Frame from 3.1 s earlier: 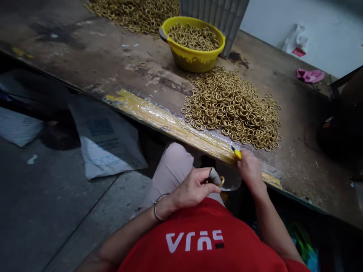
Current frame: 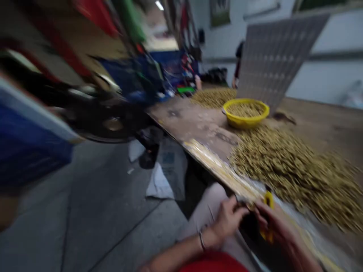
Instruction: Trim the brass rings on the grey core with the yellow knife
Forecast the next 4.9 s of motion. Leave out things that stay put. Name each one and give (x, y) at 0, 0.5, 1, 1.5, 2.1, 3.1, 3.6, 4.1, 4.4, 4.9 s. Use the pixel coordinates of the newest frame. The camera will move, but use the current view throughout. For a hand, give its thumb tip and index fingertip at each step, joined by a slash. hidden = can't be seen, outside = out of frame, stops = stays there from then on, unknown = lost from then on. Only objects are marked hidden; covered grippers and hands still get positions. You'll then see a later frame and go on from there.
yellow utility knife: (268, 213) (269, 216) (264, 226) (295, 214) (290, 199) (274, 212) (273, 220) (275, 218) (266, 225) (283, 205)
handful of brass rings: (250, 206) (255, 208) (256, 211) (256, 220) (244, 214) (254, 208) (254, 212) (254, 212) (253, 210) (253, 216)
left hand: (252, 211)/(251, 204) (252, 212)/(251, 212) (257, 214)/(253, 216) (256, 221)/(253, 225) (251, 202)/(253, 212) (258, 210)/(254, 211) (257, 214)/(253, 218) (257, 217)/(254, 220) (254, 213)/(249, 216) (252, 219)/(248, 220)
right hand: (257, 202)/(260, 216) (259, 202)/(260, 212) (268, 228)/(264, 226) (299, 221)/(294, 218) (288, 199)/(288, 202) (258, 206)/(258, 214) (260, 212)/(256, 211) (261, 213)/(255, 211) (273, 231)/(261, 217) (284, 213)/(279, 212)

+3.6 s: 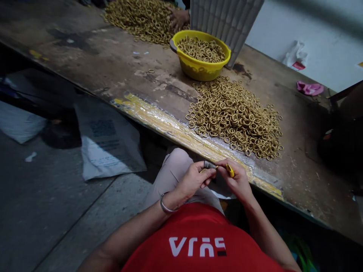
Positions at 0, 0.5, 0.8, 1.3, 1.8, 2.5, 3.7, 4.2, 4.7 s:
yellow utility knife: (230, 171) (232, 169) (223, 174) (236, 155) (225, 165) (234, 167) hidden hidden (230, 173)
left hand: (217, 170)/(214, 173) (218, 173)/(214, 176) (215, 171)/(210, 174) (213, 177)/(210, 178) (213, 178)/(205, 176) (210, 169)/(206, 171) unknown
right hand: (220, 168)/(216, 167) (220, 168)/(215, 167) (228, 176)/(219, 169) (236, 161)/(232, 161) (212, 166)/(211, 167) (219, 168)/(218, 168) unknown

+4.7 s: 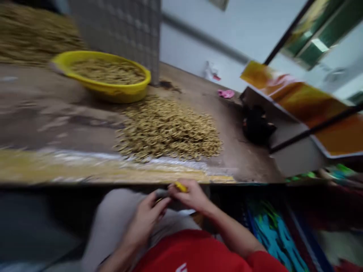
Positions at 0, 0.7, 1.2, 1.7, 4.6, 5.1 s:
yellow utility knife: (181, 187) (178, 200) (183, 185) (199, 169) (196, 166) (196, 166)
right hand: (166, 193)/(169, 198) (182, 197)/(177, 198) (189, 183)/(189, 181) (203, 169)/(200, 167) (197, 170)/(198, 165) (199, 170)/(200, 165)

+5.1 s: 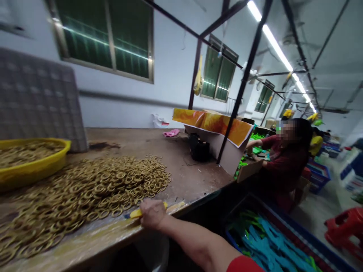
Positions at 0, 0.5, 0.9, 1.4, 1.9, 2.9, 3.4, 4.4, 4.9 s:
yellow utility knife: (137, 214) (144, 212) (143, 214) (142, 217) (143, 216) (161, 173) (150, 176) (142, 190) (134, 202)
pile of brass rings: (85, 195) (85, 195) (85, 195) (85, 195) (102, 187) (105, 194) (108, 193) stops
right hand: (142, 217)/(142, 211) (152, 211)/(144, 212) (150, 212)/(143, 213) (150, 213)/(142, 215) (148, 213)/(143, 213) (157, 164)/(154, 168) (139, 174)/(142, 175) (134, 192)/(132, 190) (122, 205)/(125, 207)

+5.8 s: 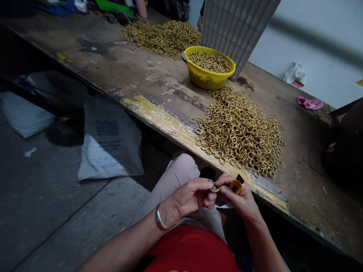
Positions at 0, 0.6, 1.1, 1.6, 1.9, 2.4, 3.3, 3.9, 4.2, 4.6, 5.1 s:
yellow utility knife: (236, 185) (230, 191) (221, 203) (215, 192) (225, 160) (233, 162) (219, 191) (225, 167) (228, 167) (224, 187) (216, 195)
handful of brass rings: (215, 189) (212, 193) (209, 191) (206, 184) (207, 192) (196, 180) (211, 182) (206, 180) (198, 189) (213, 186) (208, 185)
left hand: (214, 186)/(211, 190) (213, 197)/(212, 196) (209, 196)/(208, 199) (204, 191)/(204, 195) (209, 199)/(204, 204) (201, 170)/(200, 176) (213, 187)/(209, 191) (208, 182)/(205, 185) (205, 177)/(204, 182) (209, 189)/(213, 189) (209, 190)/(206, 192)
right hand: (223, 188)/(217, 187) (216, 194)/(212, 196) (224, 202)/(214, 195) (220, 186)/(217, 185) (231, 165)/(225, 162) (219, 161)/(219, 165) (224, 192)/(214, 186) (233, 172)/(226, 167) (223, 167)/(224, 172) (213, 178)/(217, 187) (222, 198)/(217, 198)

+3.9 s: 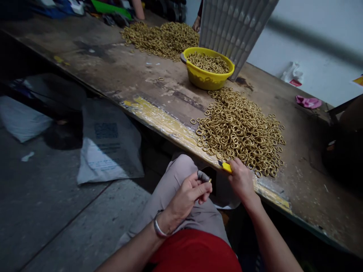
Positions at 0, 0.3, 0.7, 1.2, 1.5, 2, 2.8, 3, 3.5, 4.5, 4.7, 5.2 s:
yellow utility knife: (227, 167) (230, 167) (227, 188) (219, 196) (229, 182) (218, 160) (226, 192) (221, 195) (236, 169) (228, 200) (227, 193) (235, 177)
handful of brass rings: (209, 181) (201, 190) (216, 187) (211, 185) (215, 191) (203, 191) (213, 188) (214, 187) (214, 196) (215, 195) (210, 192) (218, 208)
left hand: (211, 183)/(208, 186) (208, 178)/(206, 183) (212, 190)/(216, 189) (212, 190)/(209, 193) (215, 199)/(211, 200) (209, 183)/(209, 182) (217, 192)/(215, 195) (216, 192)/(213, 196) (217, 202)/(210, 206) (214, 200)/(214, 200) (213, 198)/(208, 198) (219, 211)/(211, 213)
right hand: (235, 172)/(228, 167) (225, 168)/(226, 173) (216, 178)/(220, 187) (225, 198)/(220, 198) (237, 184)/(233, 183) (226, 163)/(221, 161) (223, 190)/(217, 190) (226, 194)/(220, 191) (241, 175)/(235, 170) (218, 187)/(219, 196) (218, 193)/(220, 201) (240, 184)/(235, 181)

